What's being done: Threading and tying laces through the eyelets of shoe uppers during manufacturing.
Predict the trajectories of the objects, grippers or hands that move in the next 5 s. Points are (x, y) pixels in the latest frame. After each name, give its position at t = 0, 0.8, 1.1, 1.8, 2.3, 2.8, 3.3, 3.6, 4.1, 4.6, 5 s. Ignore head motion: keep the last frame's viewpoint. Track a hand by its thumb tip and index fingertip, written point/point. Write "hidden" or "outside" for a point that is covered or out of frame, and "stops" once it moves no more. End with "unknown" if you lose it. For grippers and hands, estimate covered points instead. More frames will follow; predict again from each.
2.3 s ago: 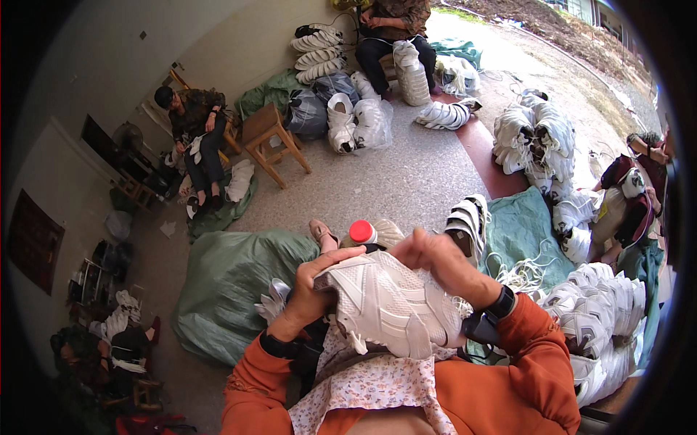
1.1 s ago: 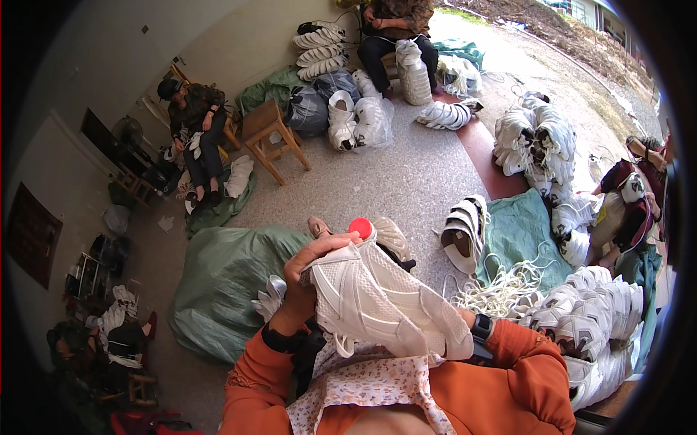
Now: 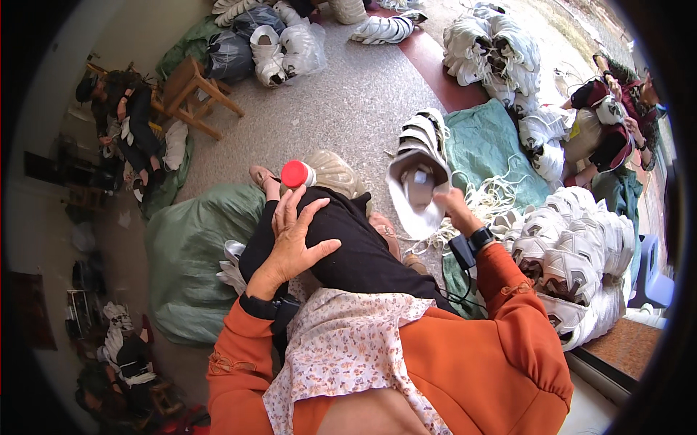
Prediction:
white shoe upper: (418, 194) (411, 186) (407, 181) (399, 177) stops
left hand: (338, 245)/(325, 203) (343, 251)/(329, 209) (345, 249)/(332, 209) (300, 266)/(278, 231) unknown
right hand: (434, 196)/(432, 195) (425, 184)/(429, 180) (424, 184)/(428, 180) (383, 203)/(379, 203) (364, 228)/(354, 215) (376, 219)/(361, 206) (384, 236)/(369, 228) (384, 204)/(377, 215) (317, 216)/(314, 172) (323, 216)/(317, 175) (325, 213)/(323, 171)

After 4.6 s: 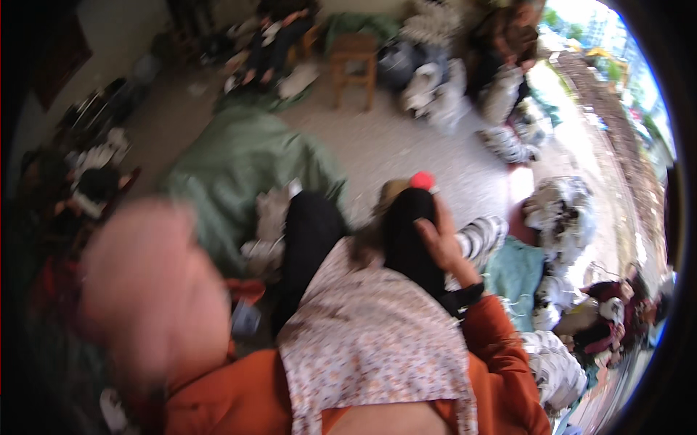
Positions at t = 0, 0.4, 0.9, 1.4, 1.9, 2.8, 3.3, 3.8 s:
white shoe upper: hidden (287, 200) (287, 200) (293, 199) (284, 207) (282, 216) (291, 170) (397, 232)
white shoe upper: hidden hidden hidden hidden (267, 204) (275, 200) (289, 143) (398, 214)
left hand: (175, 241)/(185, 222) (240, 245)/(237, 239) (274, 234)/(275, 233) (296, 207)/(290, 189) (279, 210)/(272, 212) (267, 204)/(265, 200) (260, 147)/(255, 135) (396, 238)/(408, 196)
right hand: (421, 224)/(437, 196) (429, 222)/(445, 197) (433, 222)/(450, 197) (434, 226)/(451, 202) (434, 229)/(450, 204) (435, 229)/(450, 205) (426, 228)/(442, 200) (405, 250)/(396, 202)

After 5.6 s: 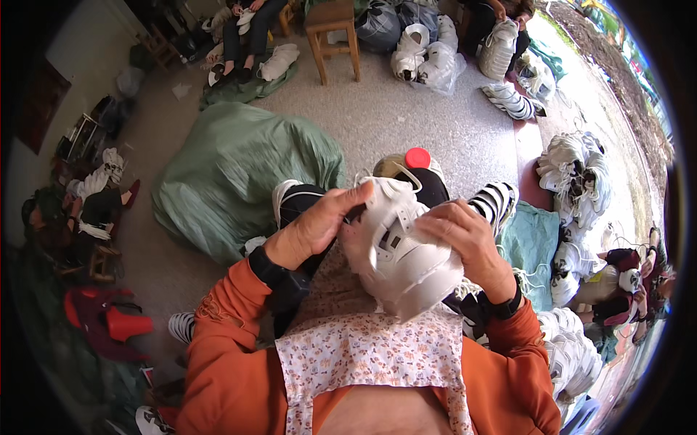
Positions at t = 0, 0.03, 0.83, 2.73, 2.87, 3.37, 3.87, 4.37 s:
white shoe upper: (405, 257) (409, 260) (433, 164) (428, 214) (428, 210) (431, 201) (426, 202) (419, 204)
white shoe upper: (376, 204) (370, 205) (262, 229) (286, 194) stops
left hand: (367, 194)/(385, 198) (361, 180)/(381, 188) (259, 218)/(256, 229) (400, 159)/(400, 145) (388, 154)/(392, 138) (404, 183)/(404, 157) (394, 182)/(398, 163) (369, 174)/(373, 166)
right hand: (436, 248)/(425, 222) (437, 249)/(423, 224) (462, 187)/(467, 158) (434, 160)/(427, 156) (443, 157)/(432, 146) (459, 150)/(445, 141) (443, 152)/(431, 148) (439, 150)/(429, 148)

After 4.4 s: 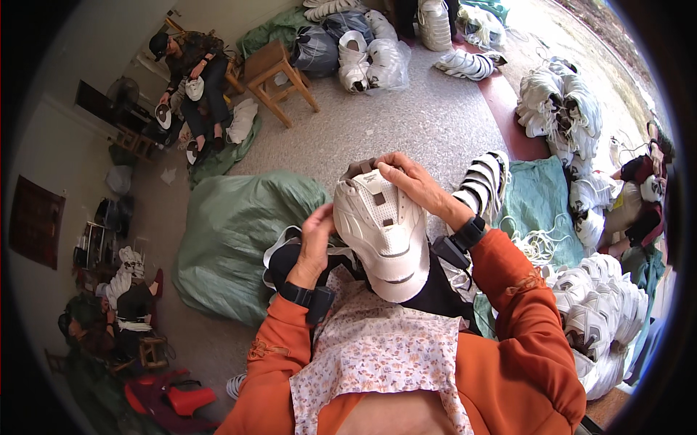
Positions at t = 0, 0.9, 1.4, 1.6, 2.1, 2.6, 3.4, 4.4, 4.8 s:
white shoe upper: (382, 229) (377, 243) (377, 228) (384, 232) (391, 228) (391, 227) (383, 234) stops
white shoelace: hidden hidden hidden hidden hidden (496, 262) (392, 295) (398, 256) (402, 280)
left hand: (335, 212)/(339, 202) (350, 208)/(349, 184) (354, 209)/(342, 182) (376, 252)/(356, 199) (412, 268)/(409, 233) (414, 265)/(406, 233) (415, 295)/(421, 245) (178, 298)/(182, 300) (191, 298)/(191, 291)
right hand: (384, 168)/(380, 166) (380, 184)/(378, 180) (395, 188)/(387, 186) (439, 218)/(437, 225) (487, 270)/(497, 264) (480, 264)/(480, 268) (416, 318)/(382, 300) (576, 192)/(572, 188) (585, 214)/(584, 213)

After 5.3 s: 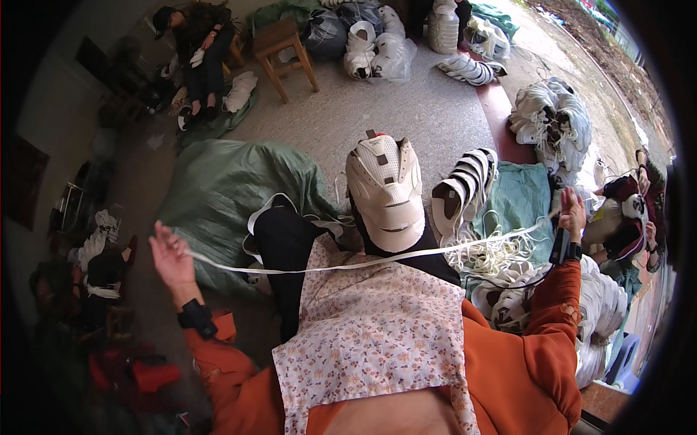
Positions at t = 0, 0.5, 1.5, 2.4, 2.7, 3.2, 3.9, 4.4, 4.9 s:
white shoelace: (359, 265) (395, 256) (400, 257) (402, 257) (403, 256) (403, 256) (404, 256) (405, 257) (416, 252)
left hand: (151, 239)/(159, 222) (386, 189)/(386, 178) (387, 192)/(387, 182) (386, 194)/(388, 179) (385, 194)/(388, 179) (384, 195)/(388, 184) (387, 193)/(389, 180) (385, 197)/(378, 186) (378, 193)/(376, 189)
right hand: (576, 200)/(574, 190) (411, 183)/(408, 180) (407, 187)/(406, 183) (410, 185)/(407, 181) (406, 189)/(403, 185) (407, 190)/(405, 185) (403, 187)/(396, 180) (402, 187)/(402, 182) (420, 189)/(419, 172)

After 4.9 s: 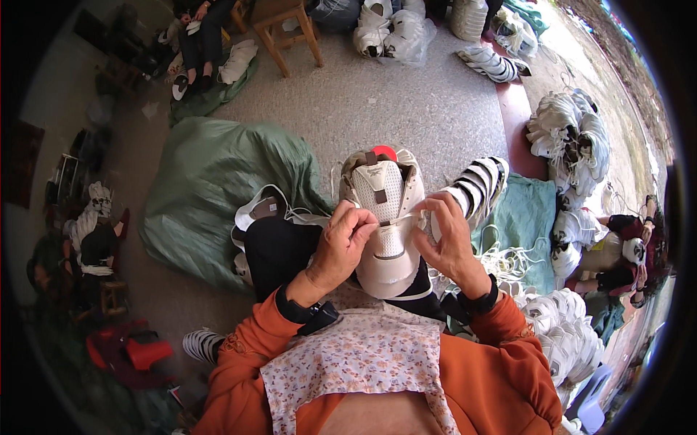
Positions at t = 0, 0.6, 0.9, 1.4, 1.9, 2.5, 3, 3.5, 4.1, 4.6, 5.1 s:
white shoelace: (403, 298) (385, 216) (379, 241) (375, 265) (386, 218) (401, 214) (399, 219) (397, 212) (387, 208) (389, 210) (376, 216)
left hand: (371, 225)/(370, 220) (265, 206)/(274, 201) (281, 220)/(288, 215) (143, 283)/(141, 275) (128, 293)/(127, 285) (394, 215)/(394, 207) (390, 205)/(398, 207) (388, 210)/(397, 206) (364, 217)/(365, 225) (372, 210)/(366, 214) (370, 223)/(368, 197)
right hand: (419, 227)/(422, 208) (431, 243)/(436, 244) (536, 257)/(522, 269) (639, 248)/(640, 234) (597, 222)/(596, 217) (416, 208)/(416, 209) (411, 219)/(410, 222) (403, 211)/(408, 208) (410, 219)/(411, 202) (410, 222)/(410, 203) (380, 209)/(377, 209)

